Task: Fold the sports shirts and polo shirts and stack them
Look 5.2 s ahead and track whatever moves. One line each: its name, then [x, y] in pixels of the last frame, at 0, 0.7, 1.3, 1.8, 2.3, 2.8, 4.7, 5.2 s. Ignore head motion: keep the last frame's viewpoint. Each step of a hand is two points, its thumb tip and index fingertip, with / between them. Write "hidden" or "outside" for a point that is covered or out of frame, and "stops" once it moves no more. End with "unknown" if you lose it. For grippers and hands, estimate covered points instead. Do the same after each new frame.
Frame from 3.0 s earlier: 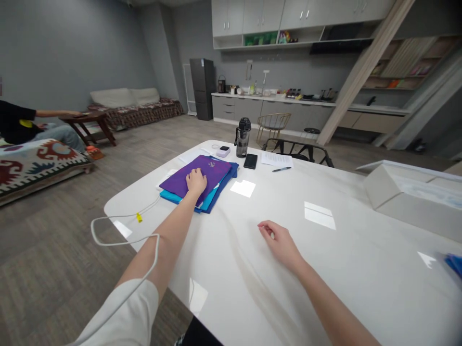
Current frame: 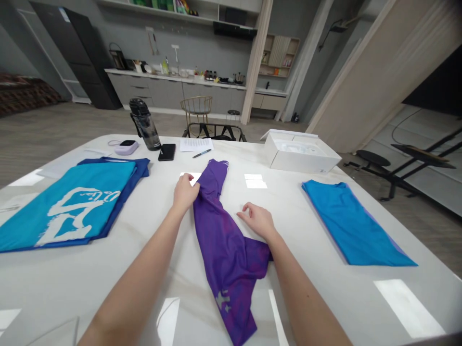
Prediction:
purple sports shirt: [225, 245] [225, 240] [227, 240] [227, 240] [219, 228] [217, 225] [234, 209] [235, 207]
left hand: [199, 184]/[199, 181] [220, 194]/[222, 190] [219, 176]/[219, 176] [216, 189]/[222, 186] [152, 172]/[147, 169] [205, 190]/[202, 181] [204, 177]/[197, 170] [205, 175]/[200, 168]
right hand: [239, 214]/[244, 213] [233, 211]/[242, 211] [228, 202]/[231, 193] [230, 189]/[229, 188] [229, 193]/[230, 186] [210, 192]/[214, 193] unknown

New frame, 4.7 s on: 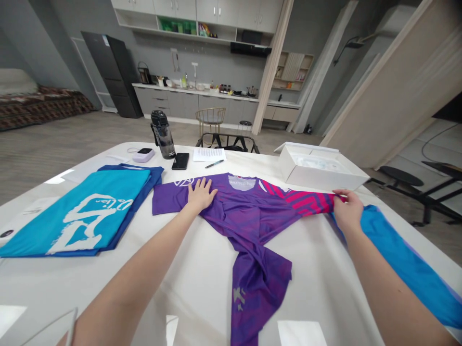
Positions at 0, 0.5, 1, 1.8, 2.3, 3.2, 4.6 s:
purple sports shirt: [245, 226] [247, 224] [246, 220] [248, 217] [246, 220] [241, 231] [237, 269]
left hand: [215, 189]/[209, 181] [217, 187]/[211, 179] [216, 183]/[211, 176] [240, 209]/[238, 197] [238, 208]/[238, 201] [227, 298]/[247, 289] outside/[205, 320]

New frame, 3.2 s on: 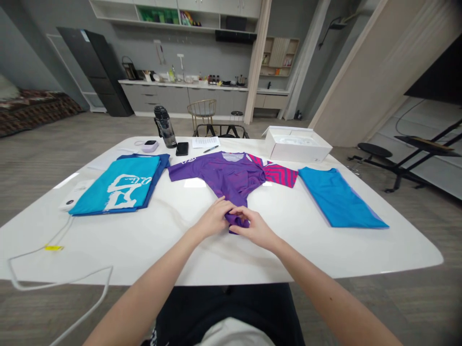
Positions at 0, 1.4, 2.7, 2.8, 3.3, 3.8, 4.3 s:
purple sports shirt: [232, 179] [233, 206] [235, 208] [236, 207] [236, 209] stops
left hand: [227, 218]/[239, 213] [211, 254]/[215, 234] [229, 248]/[225, 227] [233, 238]/[230, 221] [247, 209]/[246, 197] [245, 213]/[245, 200] [247, 197]/[247, 191]
right hand: [231, 226]/[231, 213] [300, 247]/[301, 254] [273, 261]/[269, 245] [269, 252]/[266, 239] [260, 211]/[258, 202] [260, 188]/[261, 182] [278, 175]/[278, 174]

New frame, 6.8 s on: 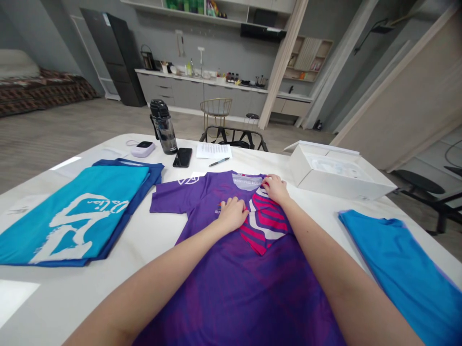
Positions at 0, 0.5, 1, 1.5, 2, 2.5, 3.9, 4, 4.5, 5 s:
purple sports shirt: [235, 252] [234, 245] [230, 245] [232, 246] [237, 266] [230, 284] [233, 328] [234, 332] [227, 311] [228, 299]
left hand: [248, 210]/[244, 211] [241, 178]/[237, 181] [214, 177]/[218, 173] [243, 208]/[239, 194] [242, 208]/[240, 195] [276, 268]/[282, 266] outside outside outside outside
right hand: [264, 183]/[262, 184] [274, 170]/[272, 171] [267, 171]/[265, 172] [249, 191]/[251, 183] [255, 240]/[254, 222] [293, 302]/[294, 293] outside outside outside outside

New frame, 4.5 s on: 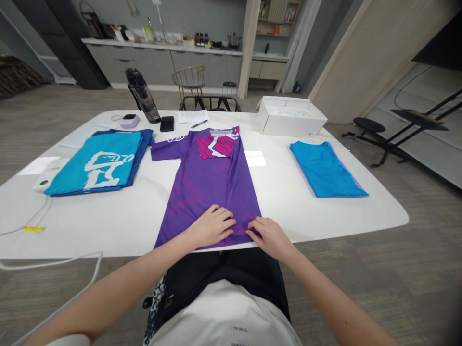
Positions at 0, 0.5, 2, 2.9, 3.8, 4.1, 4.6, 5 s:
purple sports shirt: [212, 185] [212, 183] [214, 180] [214, 177] [203, 170] [214, 166] [220, 178] [221, 175]
left hand: [233, 229]/[237, 223] [238, 220]/[241, 212] [192, 136]/[192, 138] [163, 140]/[160, 140] [172, 107]/[169, 114] [220, 114]/[221, 116] [203, 132]/[208, 131] [203, 125]/[202, 127]
right hand: [248, 231]/[249, 232] [246, 202]/[249, 205] [238, 127]/[235, 128] [216, 127]/[218, 126] [189, 125]/[188, 125] unknown

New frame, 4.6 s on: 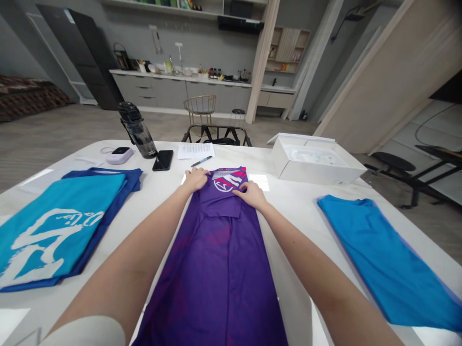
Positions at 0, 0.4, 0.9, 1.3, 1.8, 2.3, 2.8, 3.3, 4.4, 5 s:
purple sports shirt: [220, 245] [222, 242] [226, 242] [223, 257] [222, 270] [220, 278] [221, 287] [216, 301] [233, 297] [234, 271]
left hand: [204, 176]/[211, 174] [204, 168]/[203, 169] [219, 190]/[222, 184] [224, 207]/[225, 195] [223, 207]/[223, 195] [208, 236]/[208, 224] [158, 328]/[162, 309] outside outside [223, 266]/[223, 244]
right hand: [234, 191]/[240, 191] [242, 176]/[245, 179] [240, 182]/[242, 177] [228, 206]/[230, 194] [221, 249]/[224, 228] [220, 258]/[224, 235] [207, 271]/[202, 258] [183, 292]/[180, 283] outside/[222, 319] [249, 217]/[253, 213]

